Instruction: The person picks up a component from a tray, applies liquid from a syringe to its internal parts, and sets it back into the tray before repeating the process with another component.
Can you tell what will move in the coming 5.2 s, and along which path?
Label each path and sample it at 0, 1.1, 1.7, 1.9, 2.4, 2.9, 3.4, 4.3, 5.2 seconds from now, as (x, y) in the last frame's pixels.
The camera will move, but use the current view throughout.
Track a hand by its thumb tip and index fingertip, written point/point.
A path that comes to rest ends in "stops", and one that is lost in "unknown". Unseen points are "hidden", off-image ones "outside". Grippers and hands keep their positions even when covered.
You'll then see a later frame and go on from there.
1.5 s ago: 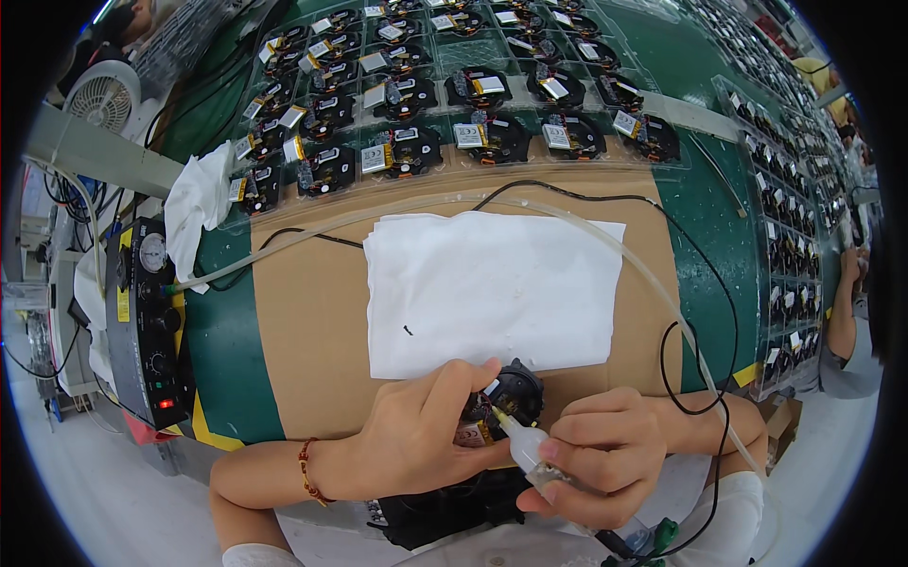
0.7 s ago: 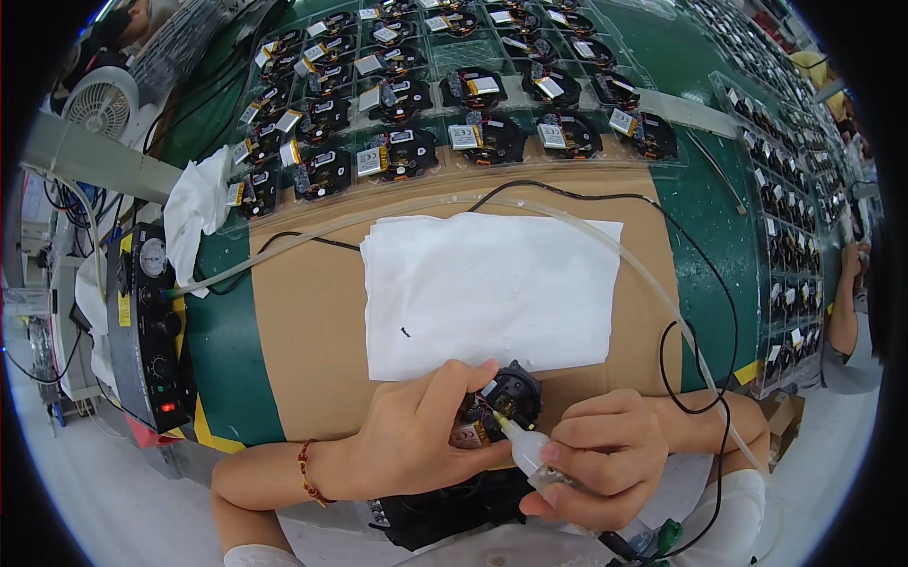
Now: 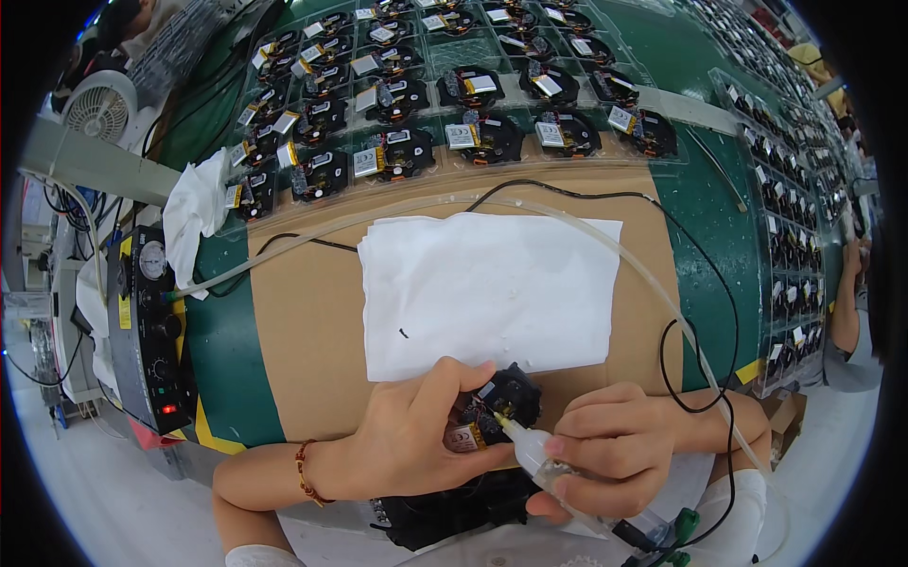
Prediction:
glue dispensing syringe: (579, 490) (625, 454) (632, 449) (633, 448) (632, 445) (631, 443) (633, 446) (628, 445) (618, 446)
round black component with battery: (498, 407) (491, 414) (490, 415) (489, 416) (488, 415) (489, 417) stops
left hand: (508, 448)/(484, 372) (496, 450)/(489, 375) (494, 456)/(485, 374) (493, 458)/(483, 374) (496, 452)/(484, 377) (494, 455)/(489, 378) (494, 452)/(492, 381) (489, 448)/(504, 386) (489, 448)/(506, 389)
right hand: (532, 492)/(558, 486) (548, 472)/(592, 415) (556, 469)/(602, 409) (556, 470)/(599, 409) (556, 467)/(600, 407) (552, 473)/(600, 406) (553, 480)/(600, 410) (551, 467)/(594, 404) (544, 467)/(583, 405)

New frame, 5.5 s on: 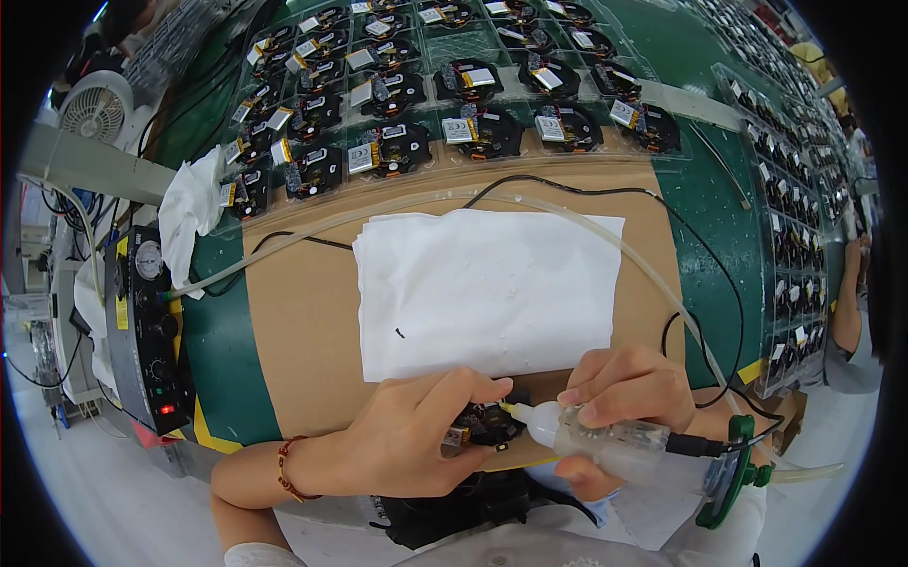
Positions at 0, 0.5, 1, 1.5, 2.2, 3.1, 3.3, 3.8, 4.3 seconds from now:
glue dispensing syringe: (620, 449) (625, 449) (626, 444) (649, 442) (628, 472) (590, 475) stops
round black component with battery: (485, 422) (487, 421) (484, 421) (478, 405) (463, 377) (469, 377) (472, 377) hidden hidden
left hand: (487, 450)/(502, 388) (488, 448)/(502, 389) (483, 448)/(498, 388) (484, 442)/(492, 369) (474, 396)/(458, 347) (472, 387)/(461, 352) (472, 387)/(461, 352) unknown
right hand: (545, 468)/(588, 408) (549, 467)/(595, 409) (550, 466)/(594, 407) (576, 492)/(631, 415) (570, 500)/(614, 449) (530, 480)/(562, 454) stops

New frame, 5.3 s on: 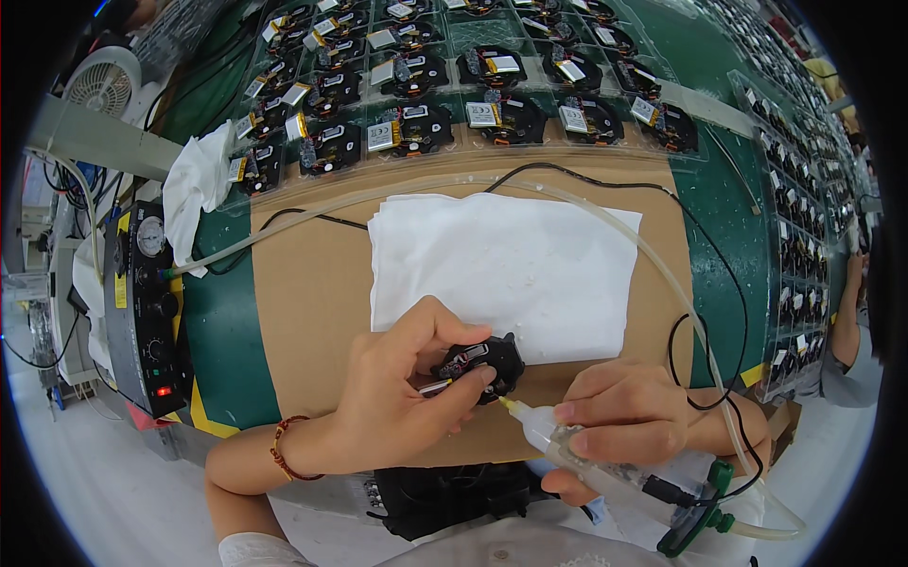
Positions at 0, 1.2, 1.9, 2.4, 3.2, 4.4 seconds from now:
glue dispensing syringe: (600, 465) (606, 466) (618, 451) (611, 453) (614, 453) (665, 399)
round black component with battery: (481, 367) (480, 368) (480, 375) (479, 376) (478, 375) (469, 386)
left hand: (482, 376)/(475, 342) (482, 375)/(478, 343) (481, 382)/(480, 354) (480, 382)/(478, 354) (478, 382)/(478, 354) (462, 401)/(470, 338)
right hand: (542, 473)/(575, 439) (549, 474)/(583, 440) (552, 466)/(599, 425) (545, 462)/(591, 426) (548, 463)/(592, 423) (574, 413)/(666, 370)

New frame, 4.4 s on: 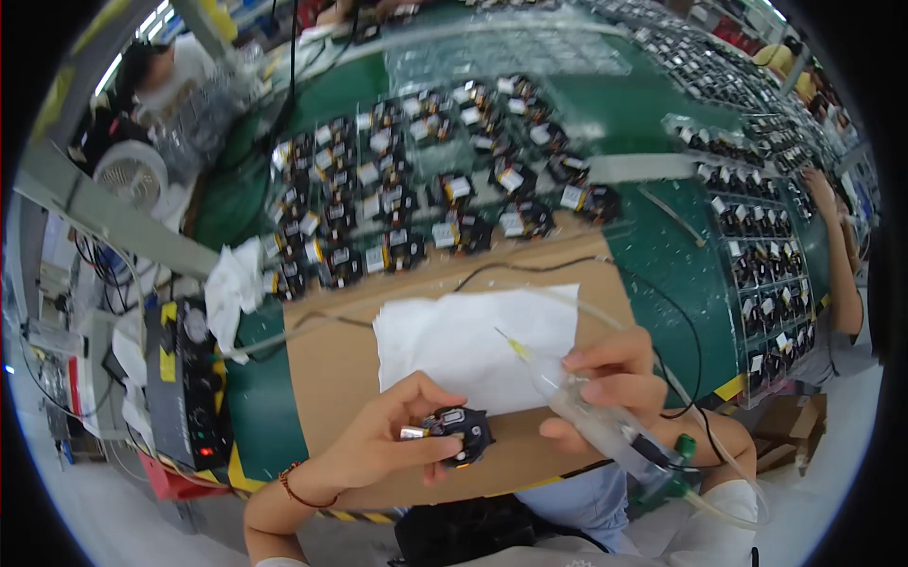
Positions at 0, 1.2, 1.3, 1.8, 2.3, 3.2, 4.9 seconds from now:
glue dispensing syringe: (599, 422) (564, 443) (561, 440) (560, 442) (558, 436) (553, 443) (552, 442)
round black component with battery: (457, 435) hidden hidden hidden hidden hidden (444, 152)
left hand: (451, 446)/(455, 400) outside outside outside (425, 163)/(412, 146) (433, 153)/(412, 140) (435, 193)/(434, 177)
right hand: (533, 444)/(586, 399) (502, 447)/(526, 419) (502, 447)/(525, 418) (500, 443)/(525, 417) (496, 434)/(520, 407) stops

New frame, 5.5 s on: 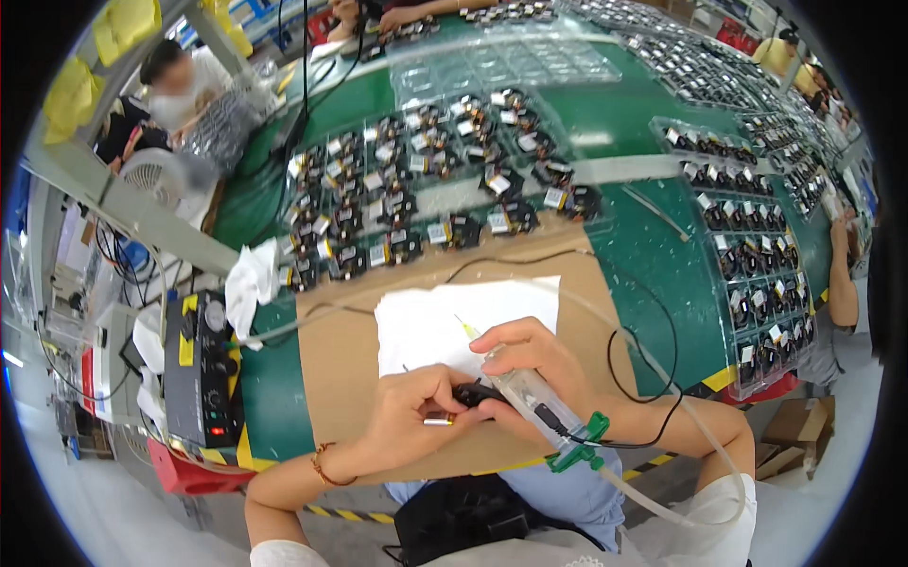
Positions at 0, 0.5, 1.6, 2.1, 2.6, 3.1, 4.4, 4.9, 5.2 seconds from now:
glue dispensing syringe: (535, 401) (540, 403) (545, 391) (550, 382) (549, 384) (571, 414) (526, 470) stops
round black component with battery: (470, 397) (488, 400) (479, 412) (485, 421) (482, 419) (478, 419) (485, 416) stops
left hand: (478, 415)/(455, 413) (474, 402)/(454, 390) (471, 433)/(473, 386) (478, 449)/(484, 391) (470, 447)/(491, 388) (465, 442)/(489, 385) (480, 441)/(484, 384) stops
right hand: (488, 407)/(494, 363) (502, 405)/(499, 376) (509, 389)/(516, 357) (513, 382)/(523, 342) (516, 381)/(523, 344) (536, 453)/(562, 376) (495, 488)/(512, 457) stops

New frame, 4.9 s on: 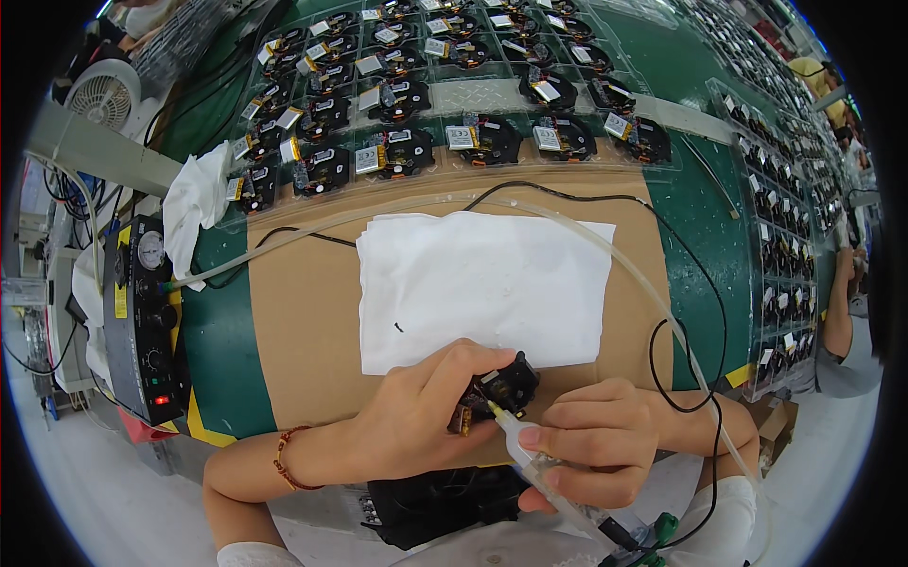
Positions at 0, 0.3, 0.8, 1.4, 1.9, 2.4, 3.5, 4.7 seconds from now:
glue dispensing syringe: (563, 485) (559, 486) (561, 482) (560, 483) (566, 484) (575, 482) (602, 464) (630, 453)
round black component with battery: (498, 391) (497, 391) (498, 391) (497, 392) (496, 392) (498, 393) (489, 406) (485, 409)
left hand: (491, 423)/(509, 354) (492, 424)/(506, 353) (493, 430)/(505, 353) (499, 434)/(501, 350) (499, 433)/(498, 348) (501, 435)/(499, 349) (488, 441)/(506, 366) (480, 446)/(500, 370)
right hand: (515, 497)/(559, 475) (515, 496)/(555, 478) (514, 494)/(557, 477) (513, 491)/(555, 480) (516, 497)/(560, 479) (527, 489)/(561, 468) (543, 487)/(573, 434) (558, 489)/(591, 414)

